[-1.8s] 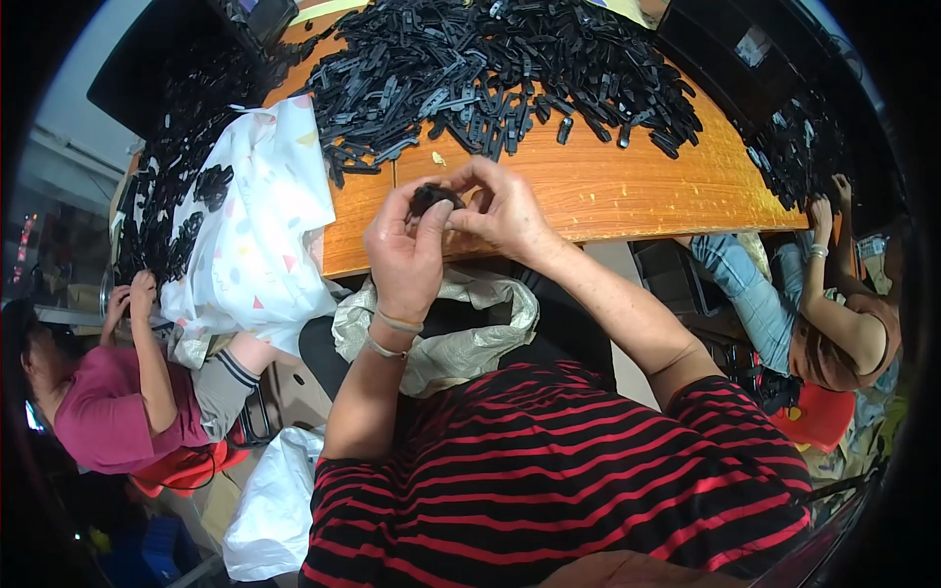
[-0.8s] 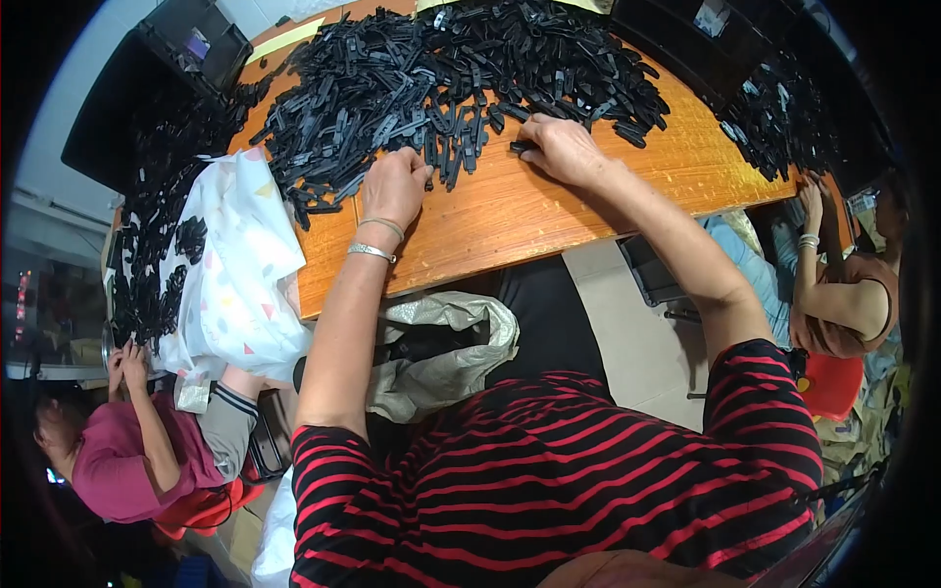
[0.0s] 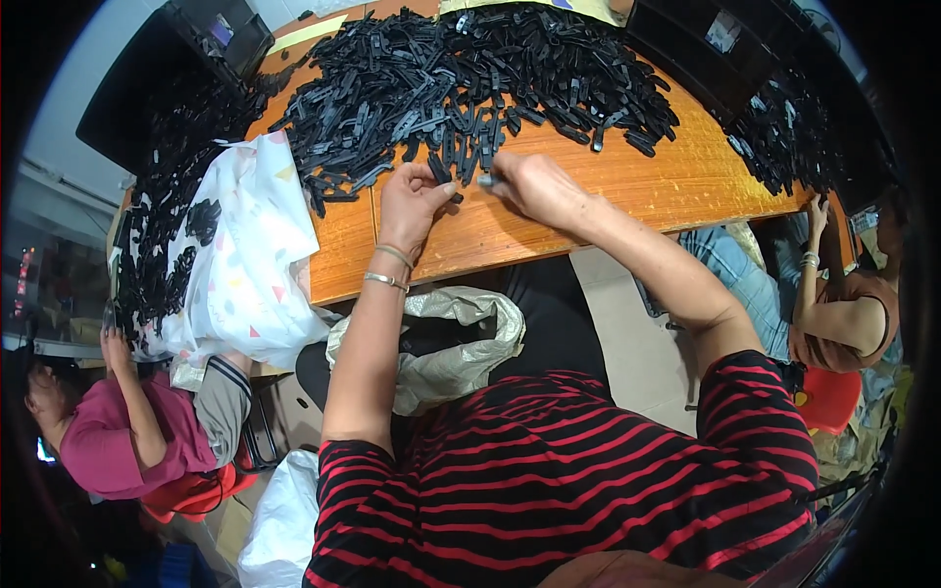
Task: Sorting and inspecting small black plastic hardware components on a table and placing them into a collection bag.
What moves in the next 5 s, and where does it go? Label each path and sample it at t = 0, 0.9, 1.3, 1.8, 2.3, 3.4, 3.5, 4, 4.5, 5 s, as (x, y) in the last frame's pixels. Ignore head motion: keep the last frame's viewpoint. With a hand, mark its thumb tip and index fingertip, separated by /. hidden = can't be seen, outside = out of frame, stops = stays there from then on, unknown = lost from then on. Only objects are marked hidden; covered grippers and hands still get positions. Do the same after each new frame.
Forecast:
long black plastic piece: (443, 176) (432, 178) (426, 210) hidden hidden hidden hidden hidden hidden hidden
short black plastic piece: (488, 181) (450, 183) (437, 210) hidden hidden hidden hidden hidden hidden hidden
long black plastic piece: hidden hidden hidden hidden hidden (448, 186) (448, 189) (435, 196) (428, 222) hidden
short black plastic piece: hidden hidden hidden hidden (552, 138) (516, 173) (477, 178) (455, 200) (439, 219) hidden
left hand: (455, 185)/(442, 175) (460, 195)/(443, 161) (447, 213)/(443, 200) (425, 303)/(422, 296) (451, 162)/(462, 151) (453, 191)/(450, 169) (453, 195)/(451, 175) (451, 209)/(446, 187) (447, 226)/(432, 206) (440, 302)/(430, 302)
right hand: (496, 184)/(501, 172) (458, 196)/(460, 176) (444, 228)/(456, 202) (480, 278)/(489, 260) (580, 146)/(561, 132) (520, 183)/(535, 175) (485, 191)/(493, 177) (460, 213)/(467, 198) (443, 237)/(446, 205) (474, 262)/(477, 244)

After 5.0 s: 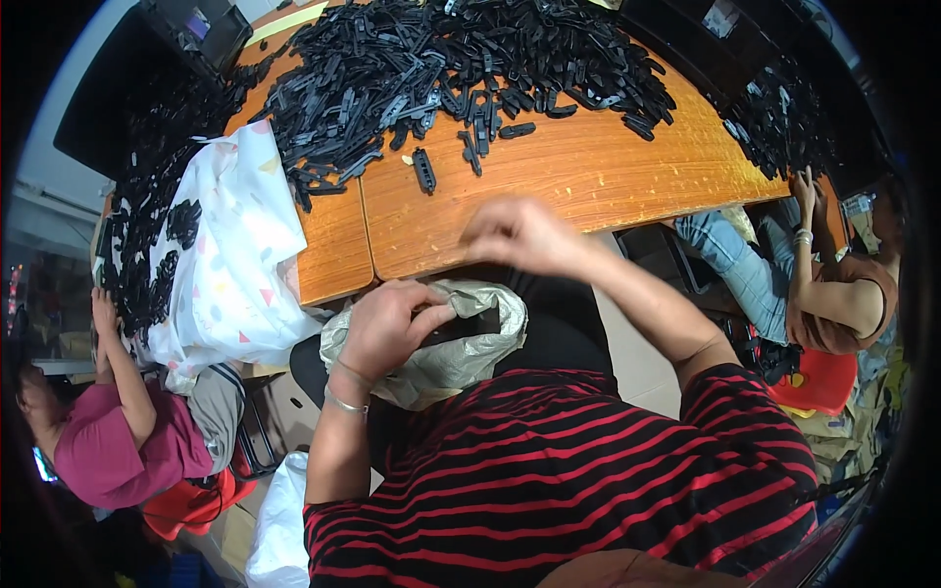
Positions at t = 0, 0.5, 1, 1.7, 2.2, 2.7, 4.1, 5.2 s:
long black plastic piece: (423, 171) (426, 158) (433, 169) (449, 186) (430, 191) (420, 189) hidden hidden
short black plastic piece: (516, 131) (522, 130) (457, 164) (463, 158) (456, 167) (442, 192) hidden hidden
long black plastic piece: hidden hidden hidden hidden hidden hidden (473, 161) (452, 156)
left hand: (442, 295)/(431, 296) (438, 166)/(409, 153) (438, 176)/(431, 155) (429, 180)/(435, 167) (432, 192)/(420, 169) (435, 195)/(422, 162) (463, 162)/(474, 150) (465, 163)/(457, 135)
right hand: (475, 252)/(478, 233) (513, 135)/(524, 128) (465, 177)/(467, 157) (466, 171)/(465, 156) (459, 176)/(461, 162) (455, 201)/(450, 180) (550, 112)/(563, 107) (480, 167)/(474, 146)

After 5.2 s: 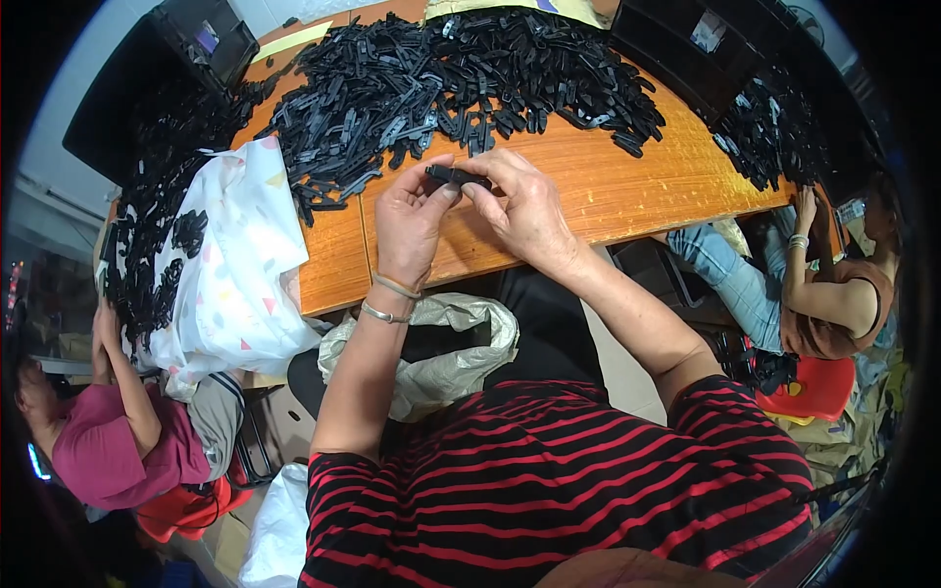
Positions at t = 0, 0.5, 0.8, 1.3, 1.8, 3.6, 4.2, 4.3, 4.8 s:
woven collection sack: (438, 353) (438, 353) (438, 353) (438, 353) (438, 353) (438, 353) (438, 353) (438, 353) (401, 357)
long black plastic piece: (444, 175) (443, 184) (430, 206) hidden hidden hidden hidden hidden hidden
short black plastic piece: (472, 179) (466, 189) (447, 211) hidden hidden hidden hidden hidden hidden
long black plastic piece: hidden hidden (475, 156) (475, 156) (478, 152) (436, 198) (425, 209) (421, 213) hidden
short black plastic piece: hidden hidden hidden hidden hidden (461, 199) (447, 211) (443, 215) hidden
left hand: (457, 182)/(449, 155) (463, 197)/(453, 165) (448, 210)/(446, 194) (437, 308)/(439, 300) (475, 162)/(467, 149) (444, 204)/(439, 183) (451, 218)/(435, 188) (443, 221)/(427, 193) (441, 387)/(436, 367)
right hand: (471, 185)/(465, 165) (466, 198)/(470, 172) (447, 226)/(462, 201) (490, 253)/(492, 237) (536, 129)/(524, 116) (466, 208)/(465, 188) (446, 230)/(459, 205) (442, 232)/(457, 211) (440, 339)/(440, 313)

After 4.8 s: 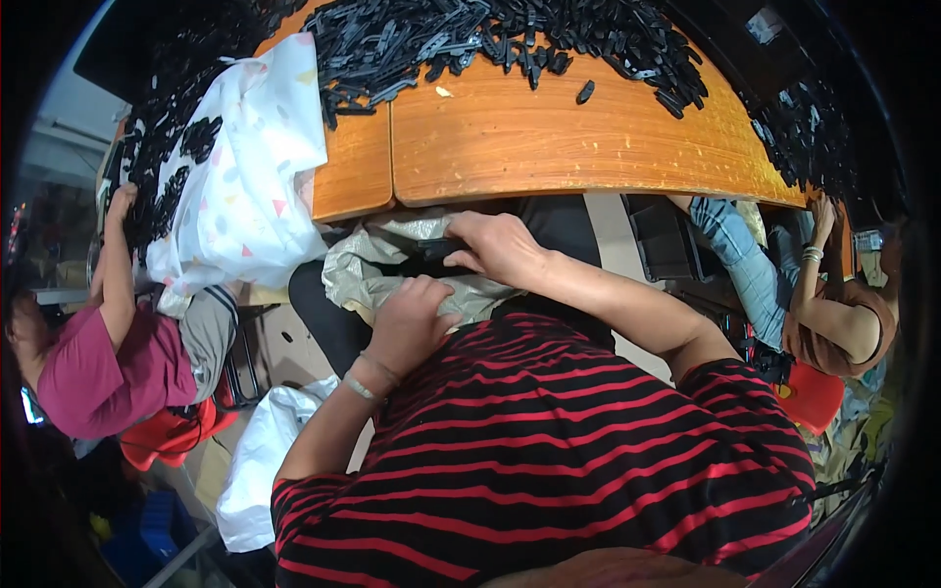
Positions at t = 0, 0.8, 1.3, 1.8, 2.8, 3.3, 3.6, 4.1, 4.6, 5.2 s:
woven collection sack: (412, 275) (425, 277) (425, 280) (459, 274) stops
long black plastic piece: hidden hidden hidden hidden (515, 62) (506, 87) (506, 91) (495, 134) hidden hidden
short black plastic piece: (585, 91) (585, 91) (585, 91) (581, 99) (572, 114) (532, 92) (522, 102) (510, 132) hidden hidden
left hand: (448, 313)/(446, 291) (418, 308)/(423, 300) (432, 303)/(432, 301) (509, 72)/(515, 69) (508, 68)/(514, 58) (519, 97)/(519, 76) (535, 114)/(521, 82) (513, 142)/(505, 126) (449, 187)/(447, 179) (523, 95)/(526, 84)
right hand: (454, 262)/(458, 235) (479, 324)/(481, 323) (518, 237)/(510, 228) (576, 94)/(582, 92) (575, 131)/(574, 116) (532, 111)/(536, 93) (527, 116)/(534, 90) (500, 150)/(509, 125) (557, 97)/(562, 94) (563, 91)/(562, 74)

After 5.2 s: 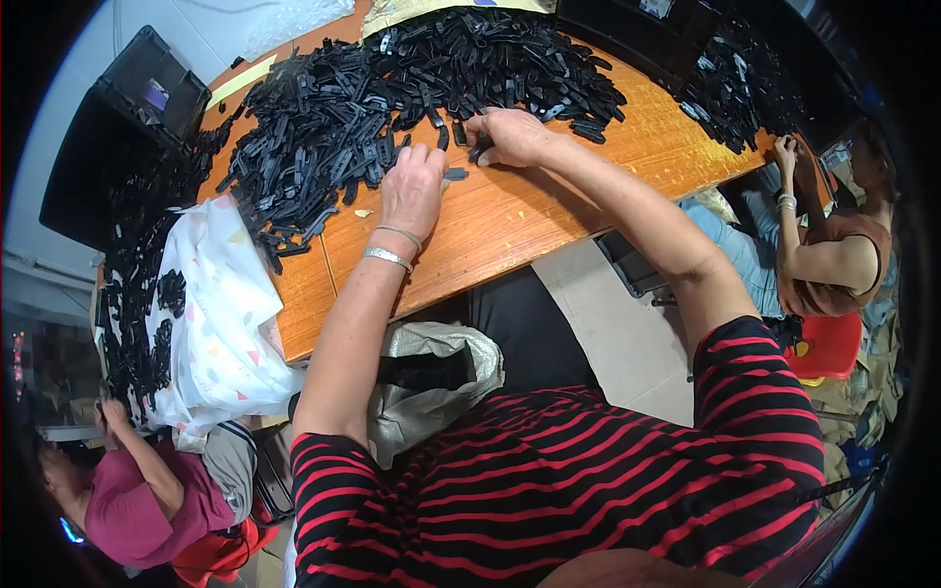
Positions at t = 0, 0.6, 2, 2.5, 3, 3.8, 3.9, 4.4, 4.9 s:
woven collection sack: (429, 387) (429, 387) (429, 387) (429, 387) (429, 387) (429, 387) (429, 387) (394, 396) (404, 391)
long black plastic piece: (450, 173) (433, 182) (412, 214) (394, 211) (392, 213) (404, 229) (395, 231) hidden hidden
short black plastic piece: hidden hidden (429, 186) (419, 206) (419, 210) (420, 223) (415, 228) hidden hidden
left hand: (442, 179)/(441, 167) (433, 189)/(430, 177) (418, 212)/(409, 193) (412, 215)/(402, 196) (410, 218)/(399, 194) (426, 232)/(411, 208) (419, 233)/(409, 215) (291, 259)/(274, 242) (281, 218)/(255, 216)
right hand: (481, 157)/(475, 139) (493, 146)/(481, 131) (435, 198)/(438, 186) (426, 217)/(431, 199) (423, 223)/(431, 203) (426, 237)/(429, 212) (418, 248)/(421, 225) (405, 398)/(401, 373) (438, 390)/(422, 368)

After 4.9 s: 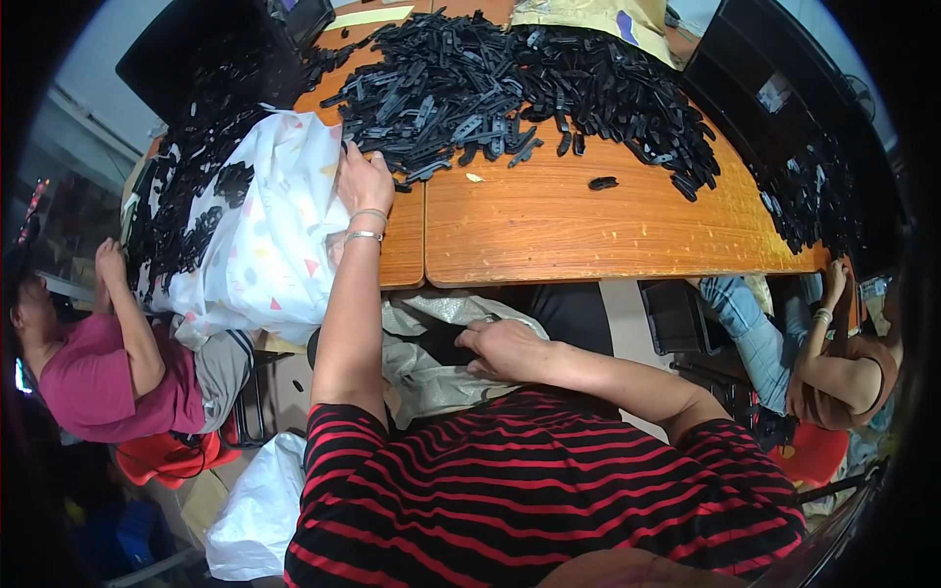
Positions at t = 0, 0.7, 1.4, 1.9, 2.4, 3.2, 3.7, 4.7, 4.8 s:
woven collection sack: (448, 357) (480, 355) stops
short black plastic piece: (603, 182) (603, 182) (604, 194) (554, 186) (544, 190) (529, 203) (504, 235) hidden hidden
long black plastic piece: hidden hidden (539, 206) (528, 216) (513, 196) (508, 197) (487, 234) hidden hidden
left hand: (379, 153)/(352, 142) (474, 151)/(444, 129) (529, 212)/(524, 205) (531, 195)/(533, 190) (526, 206)/(523, 184) (531, 212)/(519, 178) (510, 241)/(506, 226) (498, 209)/(496, 205) (495, 215)/(494, 213)
right hand: (473, 369)/(465, 344) (592, 216)/(593, 208) (602, 197)/(600, 175) (554, 197)/(553, 169) (542, 203)/(549, 185) (532, 215)/(534, 199) (496, 255)/(507, 230) (656, 187)/(657, 172) (636, 187)/(638, 176)

